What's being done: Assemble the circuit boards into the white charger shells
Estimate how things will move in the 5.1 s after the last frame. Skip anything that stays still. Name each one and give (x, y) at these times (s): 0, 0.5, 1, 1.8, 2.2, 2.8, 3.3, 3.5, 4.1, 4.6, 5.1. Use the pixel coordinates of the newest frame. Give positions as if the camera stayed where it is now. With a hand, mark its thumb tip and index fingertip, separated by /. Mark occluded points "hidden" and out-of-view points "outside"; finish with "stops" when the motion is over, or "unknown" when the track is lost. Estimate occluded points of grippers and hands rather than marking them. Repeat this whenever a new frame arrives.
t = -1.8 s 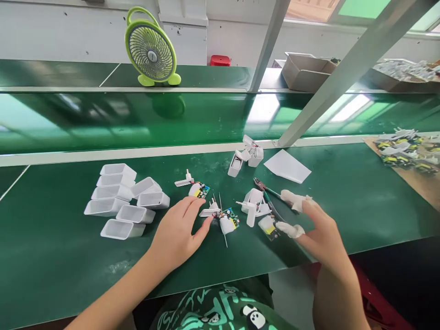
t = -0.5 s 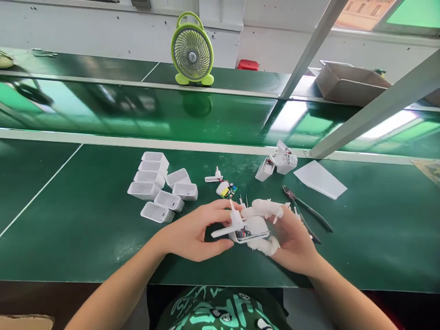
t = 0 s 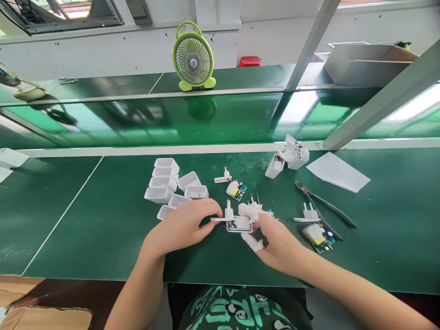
white charger shell with plug cap: (237, 223) (230, 238) (230, 239) (262, 242) (229, 241) (249, 243) (230, 257) stops
left hand: (216, 221)/(220, 224) (219, 251)/(231, 241) (228, 262)/(231, 256) (196, 251)/(201, 242) (222, 278)/(205, 241) (251, 273)/(230, 234) (234, 270)/(223, 246) (235, 273)/(222, 247) (234, 272)/(221, 248) (233, 270)/(221, 248) (233, 269)/(220, 249)
right hand: (252, 233)/(248, 231) (246, 247)/(241, 250) (250, 248)/(240, 254) (242, 256)/(247, 255) (244, 249)/(242, 250) (252, 240)/(240, 231) (243, 260)/(240, 249) (243, 260)/(237, 250) (246, 257)/(245, 262) (244, 258)/(242, 256) (243, 257)/(241, 258)

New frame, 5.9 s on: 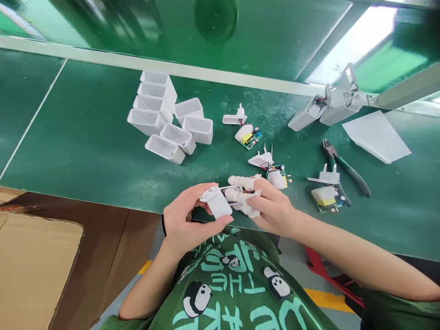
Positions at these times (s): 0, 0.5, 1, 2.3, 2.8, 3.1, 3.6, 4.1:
white charger shell with plug cap: (223, 200) (220, 199) (408, 123) outside (419, 153) stops
white charger shell with plug cap: (342, 104) (342, 104) (342, 104) (342, 104) (342, 104) (355, 94) (241, 210) (242, 200)
left hand: (227, 214)/(217, 191) (222, 213)/(213, 186) (178, 159)/(132, 130) (200, 184)/(174, 152) (209, 192)/(187, 161) unknown
right hand: (245, 202)/(243, 210) (241, 207)/(232, 205) (393, 145)/outside outside (362, 125)/(411, 78) (346, 110)/(377, 73) (251, 223)/(251, 217) (249, 211)/(262, 190)

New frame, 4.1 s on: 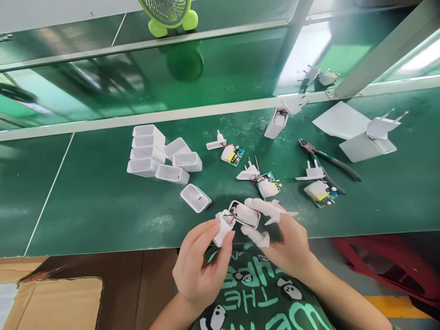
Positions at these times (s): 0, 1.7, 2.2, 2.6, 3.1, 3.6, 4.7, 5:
white charger shell with plug cap: (239, 217) (239, 216) (236, 221) (233, 218) (237, 216) (238, 216) (246, 223) (247, 219)
circuit board with white plug cap: (322, 77) (322, 77) (232, 84) (235, 107) (241, 141) stops
left hand: (223, 232)/(220, 226) (214, 229)/(222, 231) (213, 238)/(220, 238) (213, 235)/(219, 235) (215, 233)/(220, 236) (222, 233)/(227, 235) (253, 244)/(233, 218) (255, 236)/(235, 235)
right hand: (248, 226)/(251, 204) (283, 217)/(285, 172) (222, 85)/(228, 83) unknown

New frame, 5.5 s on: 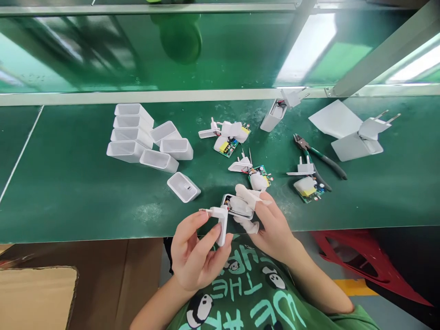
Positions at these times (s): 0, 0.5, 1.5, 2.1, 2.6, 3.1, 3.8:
white charger shell with plug cap: (234, 209) (234, 207) (231, 207) (237, 207) (238, 217) (240, 214) (239, 212)
left hand: (218, 229)/(221, 229) (218, 220)/(229, 214) (212, 220)/(221, 214) (228, 219)/(238, 214) (208, 228)/(190, 232) (207, 229)/(193, 225) (237, 229)/(227, 198)
right hand: (246, 214)/(237, 206) (247, 215)/(236, 208) (248, 221)/(239, 223) (250, 221)/(235, 215) (248, 225)/(242, 226) (256, 232)/(249, 238) (250, 228)/(254, 201)

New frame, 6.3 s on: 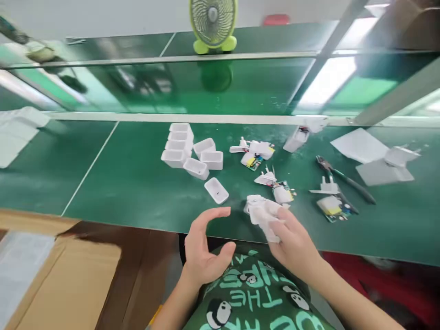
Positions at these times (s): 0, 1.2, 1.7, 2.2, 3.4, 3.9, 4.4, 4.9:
left hand: (240, 240)/(228, 212) (268, 239)/(260, 208) (260, 245)/(252, 212) (263, 243)/(251, 212) (269, 242)/(256, 217) (270, 239)/(257, 214) (269, 237)/(256, 215) (272, 241)/(260, 216)

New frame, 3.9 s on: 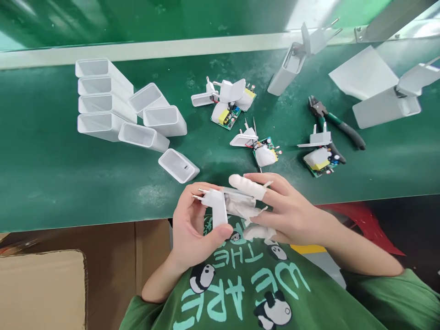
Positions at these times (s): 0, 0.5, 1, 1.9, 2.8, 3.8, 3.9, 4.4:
white charger shell with plug cap: (232, 204) (234, 201) (237, 202) (239, 198) (236, 196) stops
left hand: (235, 225)/(219, 193) (233, 225)/(219, 194) (238, 227)/(224, 194) (242, 225)/(227, 195) (239, 219)/(222, 197) (238, 217)/(222, 193) (237, 218)/(221, 193) (240, 215)/(221, 193)
right hand: (249, 228)/(246, 215) (258, 235)/(265, 217) (283, 255)/(268, 215) (320, 249)/(278, 198) (281, 252)/(278, 223) (277, 247)/(275, 212) (267, 235)/(266, 207) (309, 246)/(270, 191)

